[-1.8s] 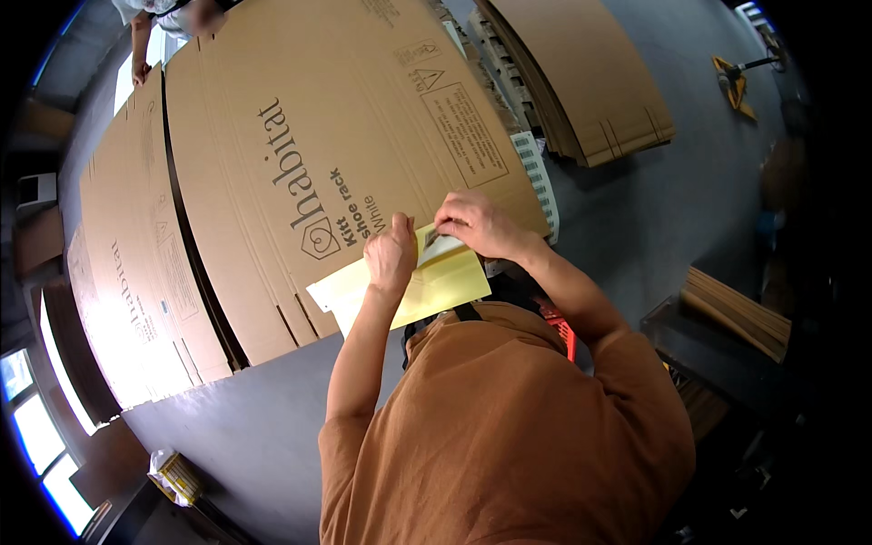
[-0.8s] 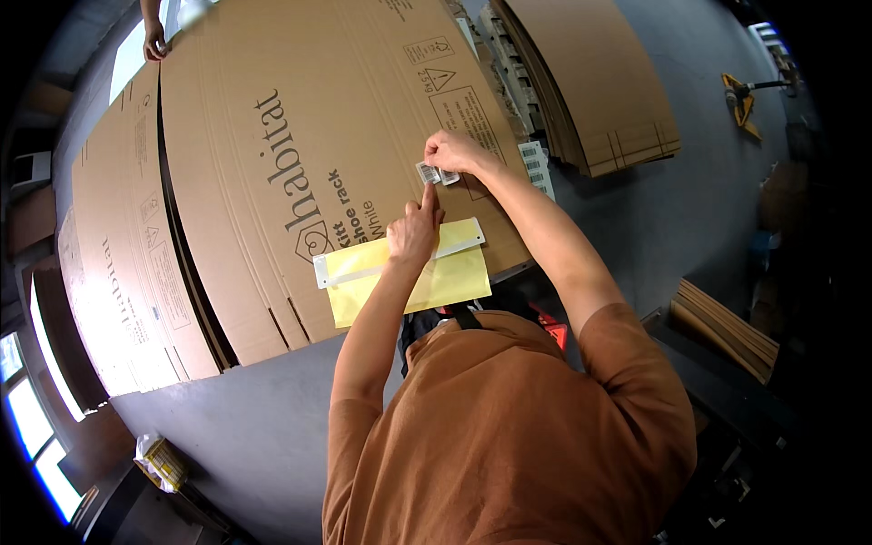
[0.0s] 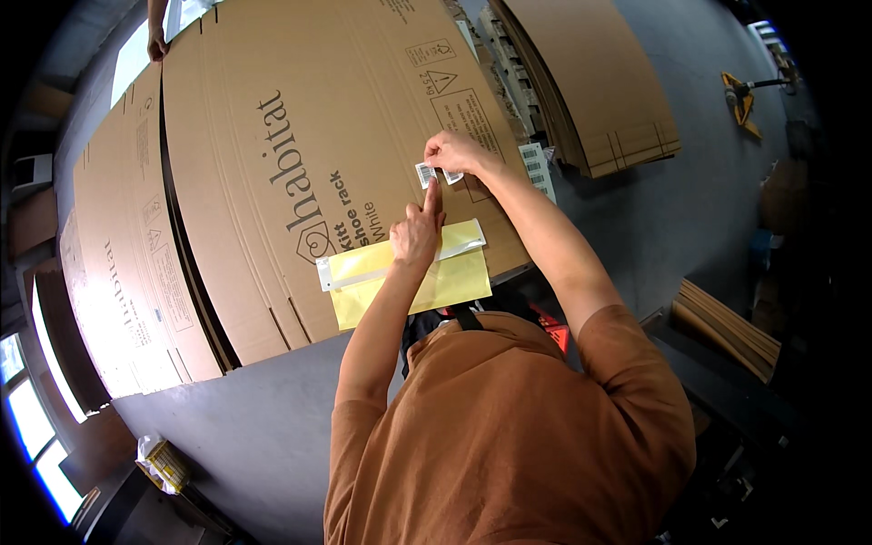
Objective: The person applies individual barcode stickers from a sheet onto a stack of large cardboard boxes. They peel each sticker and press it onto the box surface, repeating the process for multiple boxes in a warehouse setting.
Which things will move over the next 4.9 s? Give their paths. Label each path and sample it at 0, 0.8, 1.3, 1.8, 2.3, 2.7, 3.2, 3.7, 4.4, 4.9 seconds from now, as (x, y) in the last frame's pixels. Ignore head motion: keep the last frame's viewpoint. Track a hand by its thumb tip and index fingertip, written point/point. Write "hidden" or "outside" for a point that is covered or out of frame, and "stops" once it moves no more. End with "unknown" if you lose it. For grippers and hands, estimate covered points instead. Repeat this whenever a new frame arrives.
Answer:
yellow sticker backing sheet: (406, 274) (404, 289) (373, 343) (373, 343) (383, 329) (383, 329) (384, 327) (384, 326) (369, 340) (554, 302)
white barcode sticker: (452, 174) (426, 153) (402, 266) (402, 270) (398, 270) (397, 271) (396, 270) (396, 270) (405, 270) (405, 270)
left hand: (443, 218)/(432, 180) (429, 228)/(416, 196) (401, 295)/(395, 297) (403, 291)/(401, 267) (411, 280)/(412, 252) (409, 282)/(411, 255) (409, 283)/(411, 256) (409, 283)/(411, 256) (400, 290)/(401, 271) (505, 252)/(519, 228)
right hand: (427, 164)/(430, 161) (428, 150)/(444, 121) (415, 255)/(427, 230) (414, 259)/(425, 239) (439, 165)/(448, 158) (432, 162)/(434, 158) (433, 160)/(436, 160) (432, 155)/(437, 147) (454, 275)/(467, 234) (584, 329)/(582, 322)

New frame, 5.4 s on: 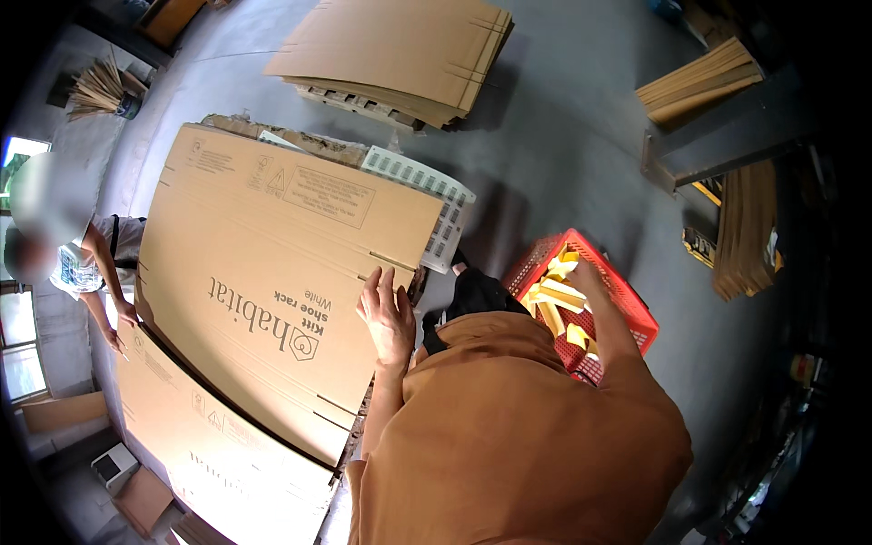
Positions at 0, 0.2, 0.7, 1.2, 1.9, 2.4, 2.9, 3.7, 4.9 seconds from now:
sheet of barcode stickers: (429, 191) (429, 191) (425, 193) (404, 177) (356, 128) (268, 258) (331, 289) (326, 286) (391, 303)
left hand: (400, 292)/(391, 269) (401, 289)/(393, 269) (382, 300)/(375, 287) (381, 293)/(375, 282) (356, 278)/(339, 271) (259, 308)/(256, 309) (375, 325)/(371, 326) (357, 328)/(354, 338) (335, 329)/(353, 319)
right hand: (563, 272)/(571, 261) (468, 193)/(477, 175) (417, 181)/(423, 176) (410, 158)/(412, 162) (394, 87)/(396, 89) (308, 226)/(283, 207) (379, 286)/(374, 285) (370, 275)/(371, 270) (368, 299)/(370, 288)

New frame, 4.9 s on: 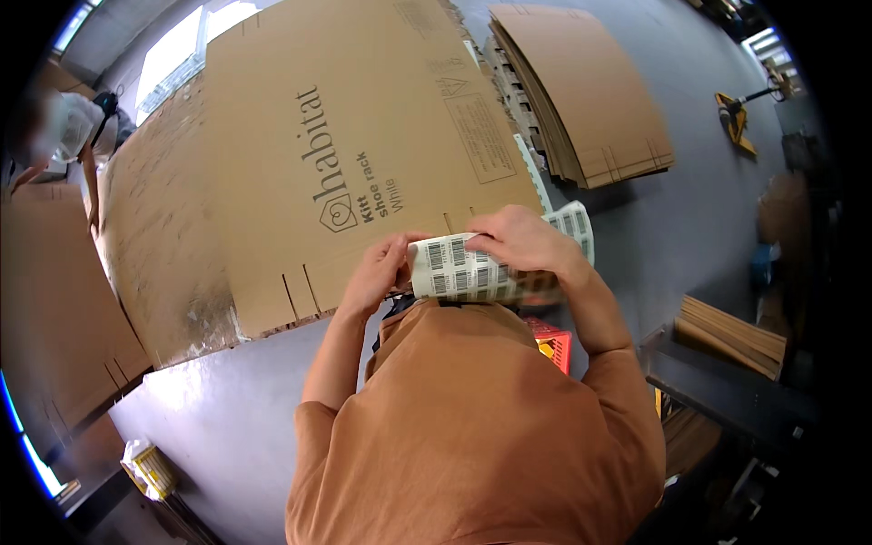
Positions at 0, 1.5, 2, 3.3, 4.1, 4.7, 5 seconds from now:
sheet of barcode stickers: (493, 266) (497, 250) (486, 250) (456, 284) (427, 298) (503, 278) (583, 252)
flattened habitat cardboard box: (361, 150) (361, 150) (361, 150) (361, 150) (339, 150) (349, 167) (404, 129)
white barcode sticker: hidden (465, 179) hidden (410, 244) (402, 250) (402, 250) hidden
left hand: (408, 237)/(424, 244) (470, 221)/(463, 218) (457, 207)/(448, 196) (425, 274)/(419, 265) (403, 286)/(417, 291) (450, 293)/(458, 295) (560, 264)/(564, 262)
right hand: (469, 243)/(471, 236) (443, 163)/(443, 162) (442, 158)/(445, 144) (441, 222)/(453, 206) (541, 189)/(536, 181) (493, 176)/(488, 165) (448, 177)/(445, 182)

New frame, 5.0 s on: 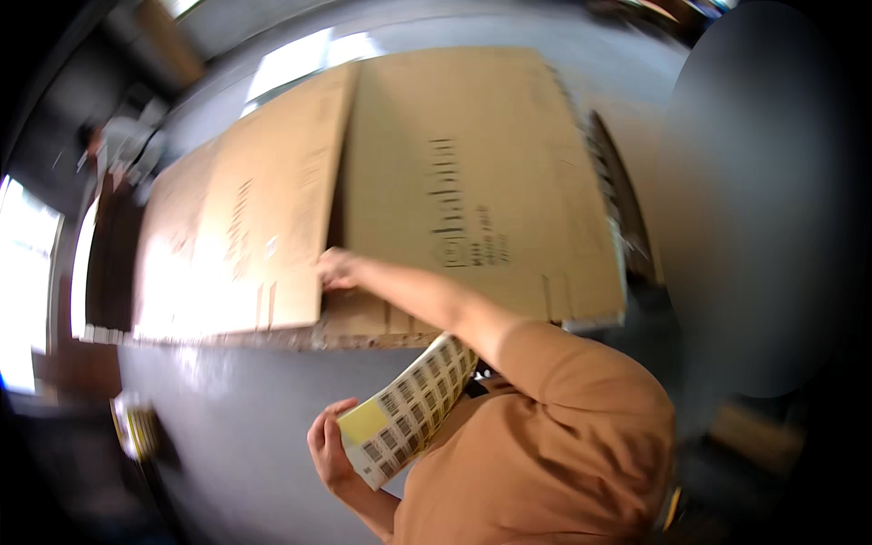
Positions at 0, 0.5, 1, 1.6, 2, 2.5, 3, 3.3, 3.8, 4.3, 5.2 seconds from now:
sheet of barcode stickers: (407, 411) (457, 339) (528, 316) (564, 330) (565, 325) (521, 308) (505, 316) (497, 330) (497, 344) (497, 339) (483, 351)
flattened habitat cardboard box: (262, 211) (244, 203) stops
white barcode sticker: hidden hidden (534, 258) (524, 227) (525, 219) stops
white barcode sticker: hidden hidden hidden hidden hidden (508, 266) (508, 266) (500, 277) (490, 288) (489, 290) (405, 288)
left hand: (330, 412)/(350, 413) (386, 286)/(396, 296) (469, 272)/(473, 289) (526, 270)/(521, 267) (526, 265)/(521, 262) (461, 263)/(455, 256) (476, 289)/(475, 285) (479, 317)/(475, 317) (480, 329)/(486, 310) (480, 327)/(482, 295) (491, 309)/(487, 317)
right hand: (305, 267)/(304, 272) (453, 298)/(446, 283) (527, 264)/(527, 259) (521, 222)/(520, 223) (520, 223)/(523, 197) (534, 283)/(533, 276) (507, 302)/(504, 286) (507, 327)/(504, 323) (501, 285)/(503, 290) (496, 289)/(499, 293) (523, 323)/(522, 314)

